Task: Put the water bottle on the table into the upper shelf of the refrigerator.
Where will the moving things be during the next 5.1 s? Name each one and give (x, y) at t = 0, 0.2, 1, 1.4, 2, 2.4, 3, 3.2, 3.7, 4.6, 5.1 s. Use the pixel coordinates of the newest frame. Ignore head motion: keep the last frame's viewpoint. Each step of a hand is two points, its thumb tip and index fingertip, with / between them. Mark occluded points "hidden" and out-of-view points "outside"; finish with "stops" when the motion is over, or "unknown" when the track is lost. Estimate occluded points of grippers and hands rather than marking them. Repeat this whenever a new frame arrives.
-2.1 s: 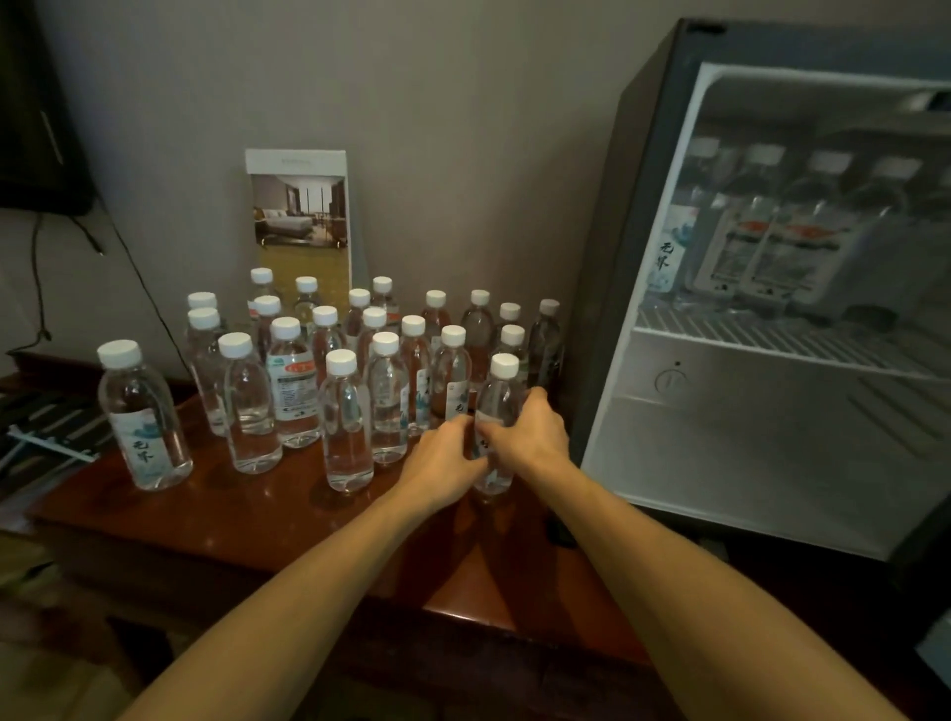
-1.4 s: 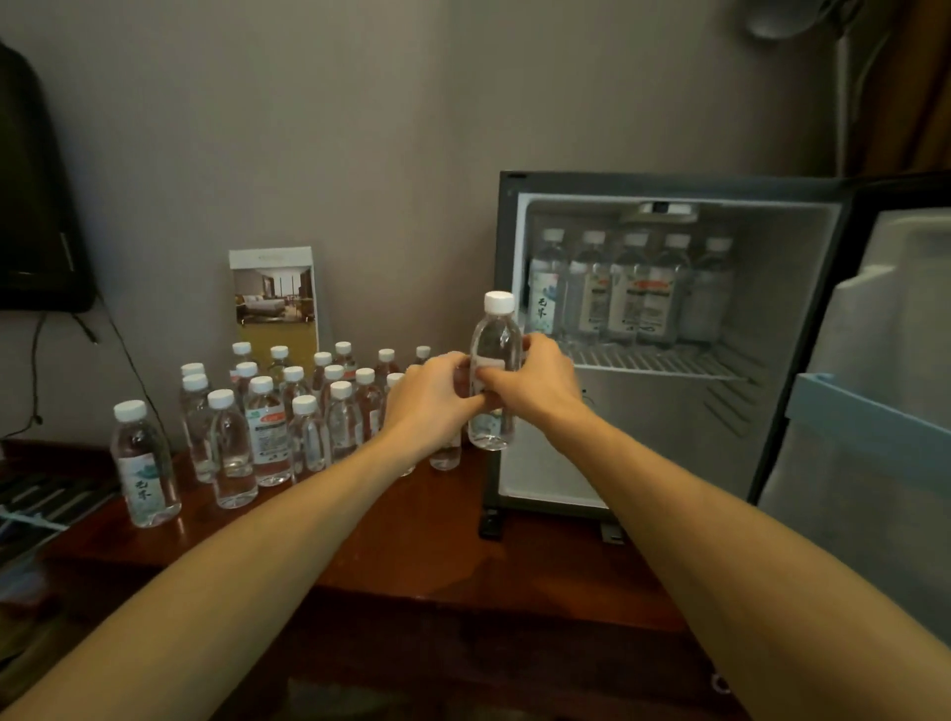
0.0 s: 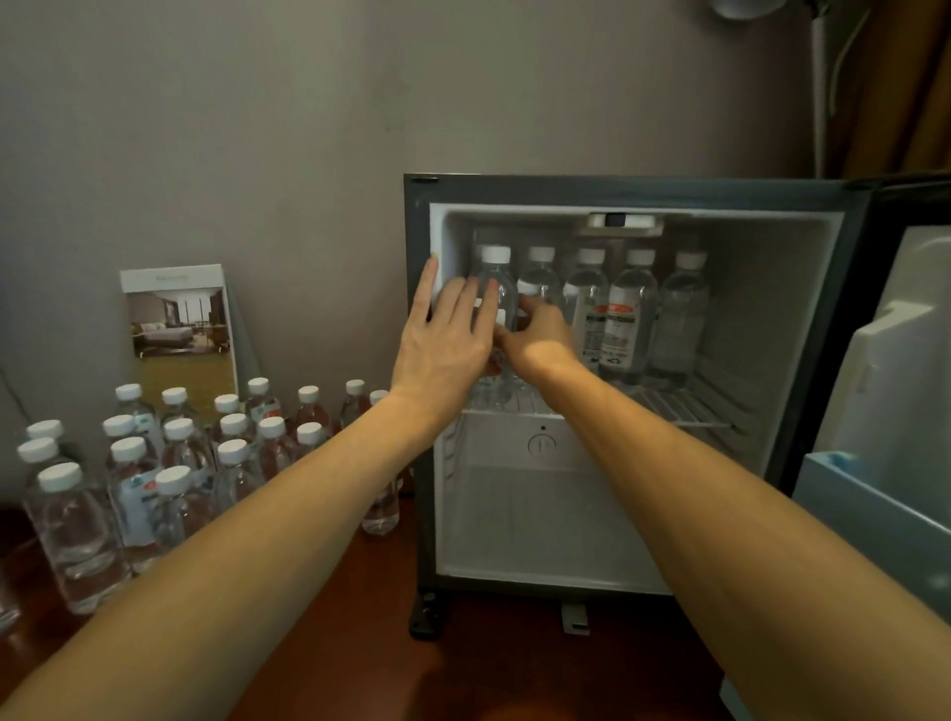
water bottle with red and white label: (183, 514) (183, 514) (183, 514) (183, 514) (193, 535) (192, 545) (298, 474) (376, 443) (550, 358) (553, 322) (554, 323)
left hand: (469, 363)/(474, 280) (475, 367)/(476, 281) (293, 478)/(275, 458) (144, 554)/(124, 523) (198, 573)/(168, 536) (195, 573)/(162, 546) (310, 517)/(286, 464) (388, 492)/(368, 435) (575, 398)/(540, 362) (557, 357)/(533, 324) (551, 379)/(539, 363)
right hand: (490, 316)/(510, 291) (488, 331)/(511, 314) (330, 418)/(350, 396) (185, 521)/(222, 485) (155, 551)/(215, 511) (148, 559)/(208, 517) (273, 484)/(304, 444) (353, 443)/(375, 415) (531, 362)/(554, 343) (534, 324)/(564, 310) (545, 361)/(584, 331)

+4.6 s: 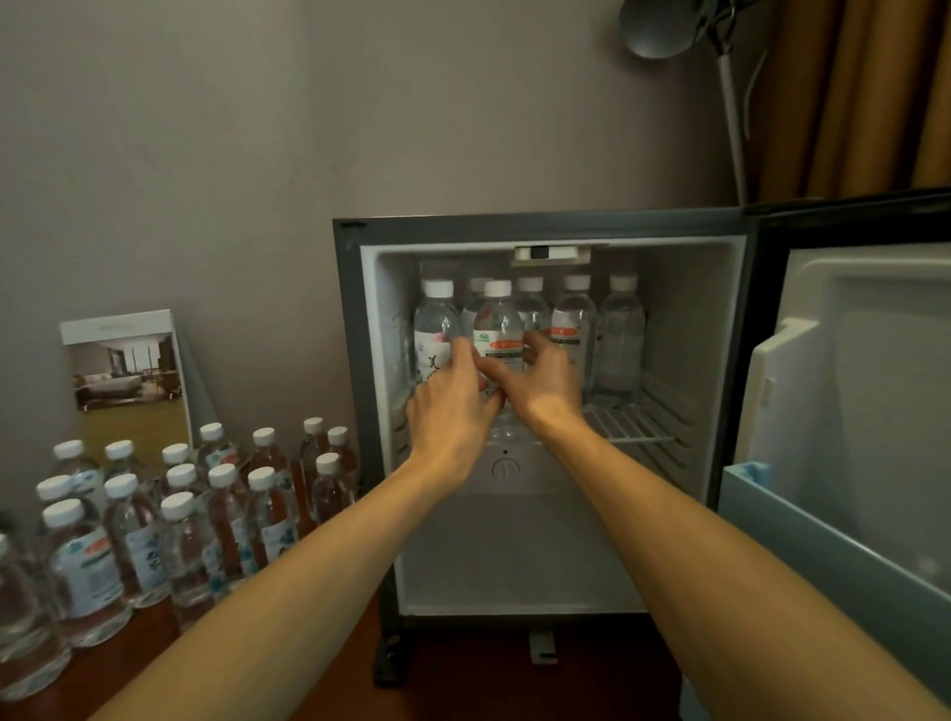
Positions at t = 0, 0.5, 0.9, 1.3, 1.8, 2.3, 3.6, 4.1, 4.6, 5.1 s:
clear water bottle with white cap: (21, 624) (21, 624) (21, 624) (21, 624) (21, 624) (21, 624) (113, 569) (369, 465) (542, 390) (565, 354)
left hand: (501, 385)/(475, 354) (496, 407)/(483, 392) (415, 418)/(400, 405) (226, 501)/(193, 474) (62, 617)/(8, 592) outside (126, 616)/(91, 563) (380, 510)/(352, 456) (508, 437)/(456, 359) (478, 400)/(414, 342)
right hand: (476, 354)/(507, 338) (491, 388)/(529, 356) (439, 398)/(453, 381) (254, 481)/(274, 458) (104, 601)/(152, 545) outside/(35, 597) (69, 593)/(137, 592) (336, 480)/(385, 496) (515, 396)/(556, 417) (542, 362)/(567, 380)

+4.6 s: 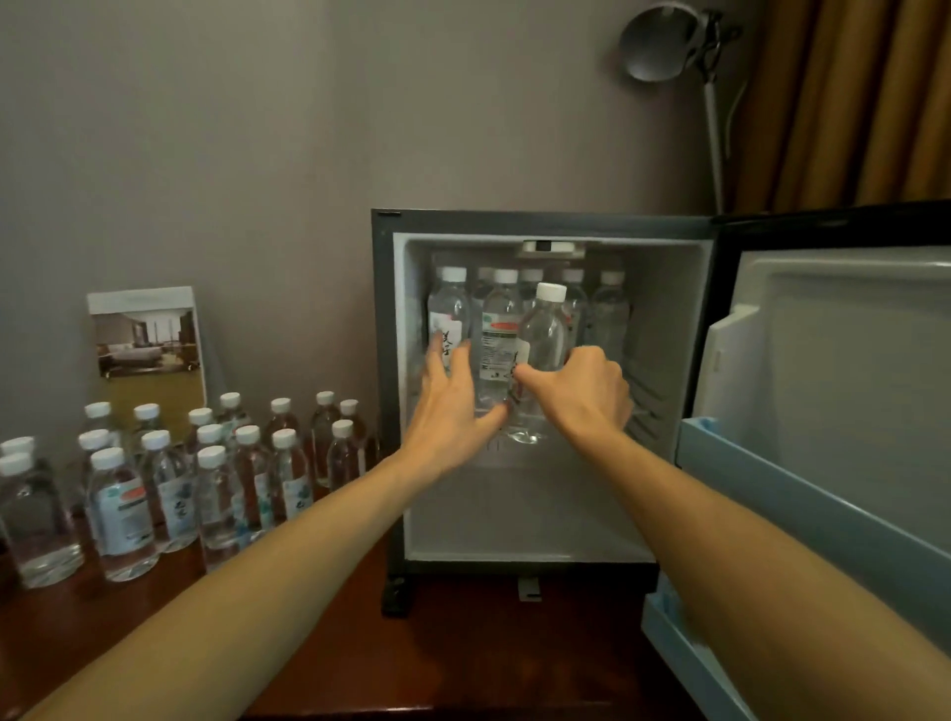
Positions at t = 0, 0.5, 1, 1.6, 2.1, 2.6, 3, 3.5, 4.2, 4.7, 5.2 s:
water bottle with blue floral label: (449, 323) (449, 323) (458, 326) (463, 329) stops
clear water bottle with white cap: (539, 363) (559, 336) (556, 330) (557, 315) (559, 315) (560, 327) stops
clear water bottle with white cap: (221, 505) (221, 505) (221, 505) (221, 505) (221, 505) (221, 505) (221, 505) (221, 505) (208, 510) (207, 513) (307, 453)
left hand: (510, 400)/(467, 335) (483, 372)/(430, 320) (475, 372)/(432, 330) (480, 369)/(437, 331) (483, 367)/(446, 343) (474, 374)/(445, 350) (445, 376)/(439, 355) (261, 418)/(266, 410) (196, 541)/(176, 508) (211, 545)/(195, 520) (304, 489)/(288, 461)
right hand: (517, 366)/(551, 385) (540, 342)/(560, 359) (530, 347)/(564, 345) (486, 362)/(532, 348) (489, 362)/(534, 352) (503, 366)/(532, 359) (467, 361)/(478, 372) (295, 431)/(311, 428) (190, 521)/(235, 481) (175, 515)/(230, 482) (270, 454)/(320, 421)

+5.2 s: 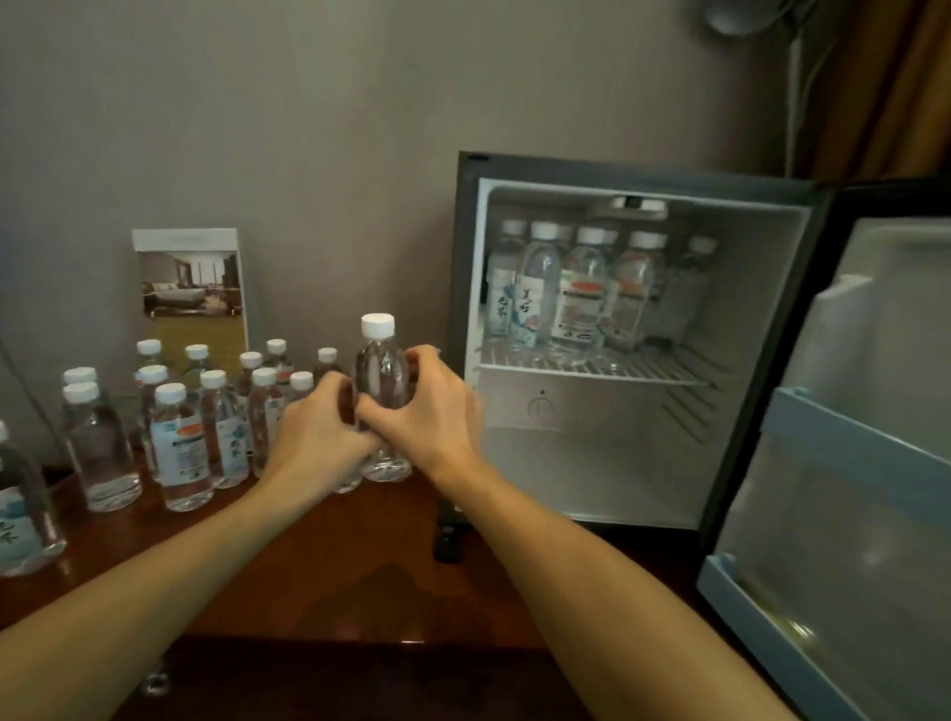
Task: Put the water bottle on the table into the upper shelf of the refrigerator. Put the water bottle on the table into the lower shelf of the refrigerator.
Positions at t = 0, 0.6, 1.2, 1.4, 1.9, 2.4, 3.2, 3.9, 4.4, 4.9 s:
clear water bottle with white cap: (383, 398) (618, 335) (684, 302) (680, 296) stops
water bottle with blue calligraphy label: (18, 505) (18, 505) (18, 505) (18, 505) (18, 505) (18, 505) (18, 505) (18, 505) (18, 505) (44, 494)
left hand: (379, 433)/(363, 405) (625, 382)/(597, 335) (657, 375)/(656, 375) (659, 380)/(656, 370) (634, 387)/(647, 392) (616, 381)/(632, 377) (461, 384)/(469, 375) (132, 477)/(125, 462) (7, 520)/outside (40, 517)/outside
right hand: (353, 395)/(397, 368) (598, 318)/(640, 296) (667, 297)/(704, 285) (663, 293)/(692, 285) (656, 351)/(677, 341) (661, 361)/(678, 351) (499, 357)/(501, 344) (197, 470)/(217, 446) (103, 488)/(135, 455) (145, 456)/(213, 426)

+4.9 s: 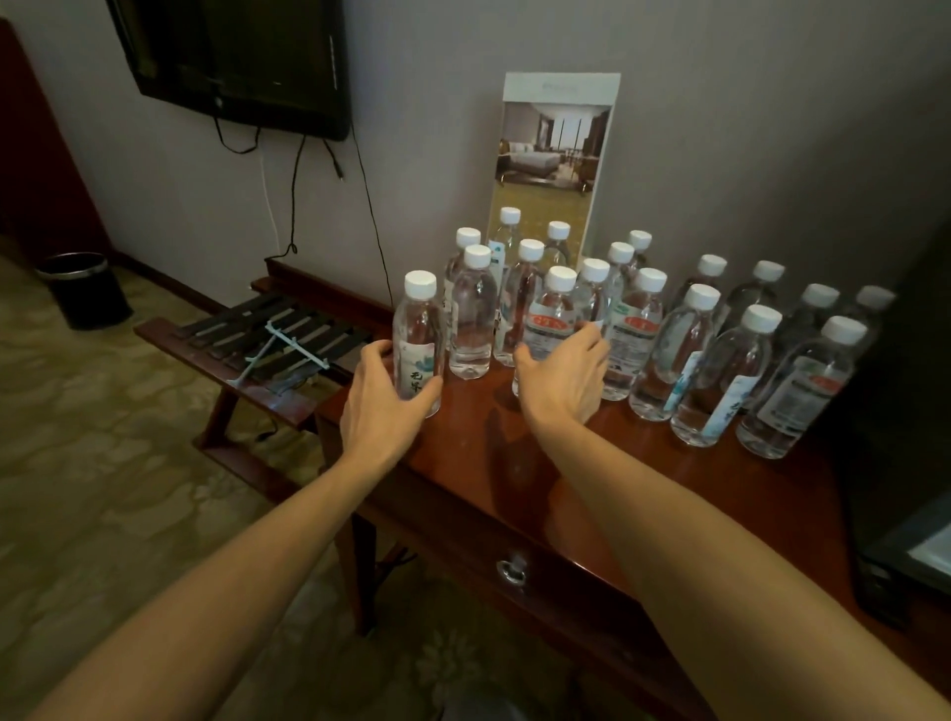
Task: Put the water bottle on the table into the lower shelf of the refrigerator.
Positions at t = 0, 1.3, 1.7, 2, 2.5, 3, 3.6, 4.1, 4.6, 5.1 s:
water bottle with blue calligraphy label: (419, 343) (697, 365) (688, 382) (715, 382) outside outside outside outside outside outside
water bottle with blue calligraphy label: (725, 378) (725, 378) (726, 377) (757, 400) outside outside outside outside outside outside
left hand: (441, 376)/(390, 344) (728, 418)/(666, 363) (707, 430)/(666, 383) (731, 432)/(692, 384) outside outside outside outside outside outside
right hand: (523, 342)/(587, 326) (717, 328)/(767, 314) (715, 360)/(770, 344) (746, 381)/(802, 360) outside outside outside outside outside outside

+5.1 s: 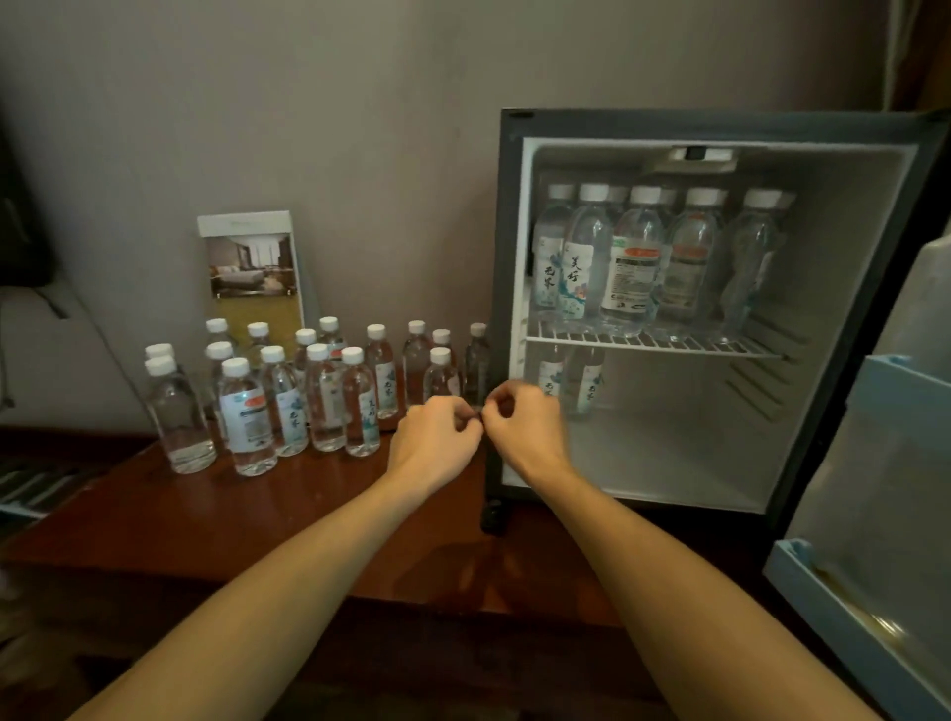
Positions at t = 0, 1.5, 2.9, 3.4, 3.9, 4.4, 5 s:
water bottle with red and white label: (441, 379) (433, 418) (636, 389) (628, 385) (616, 379) stops
left hand: (474, 416)/(481, 417) (443, 457)/(427, 426) (622, 412)/(615, 396) (606, 398)/(606, 402) (609, 400)/(610, 399) (550, 416)/(551, 421) (385, 447)/(367, 436)
right hand: (487, 401)/(485, 402) (406, 413)/(445, 388) (613, 384)/(630, 388) (612, 386)/(628, 383) (620, 402)/(625, 401) (559, 398)/(559, 388) (372, 405)/(382, 387)

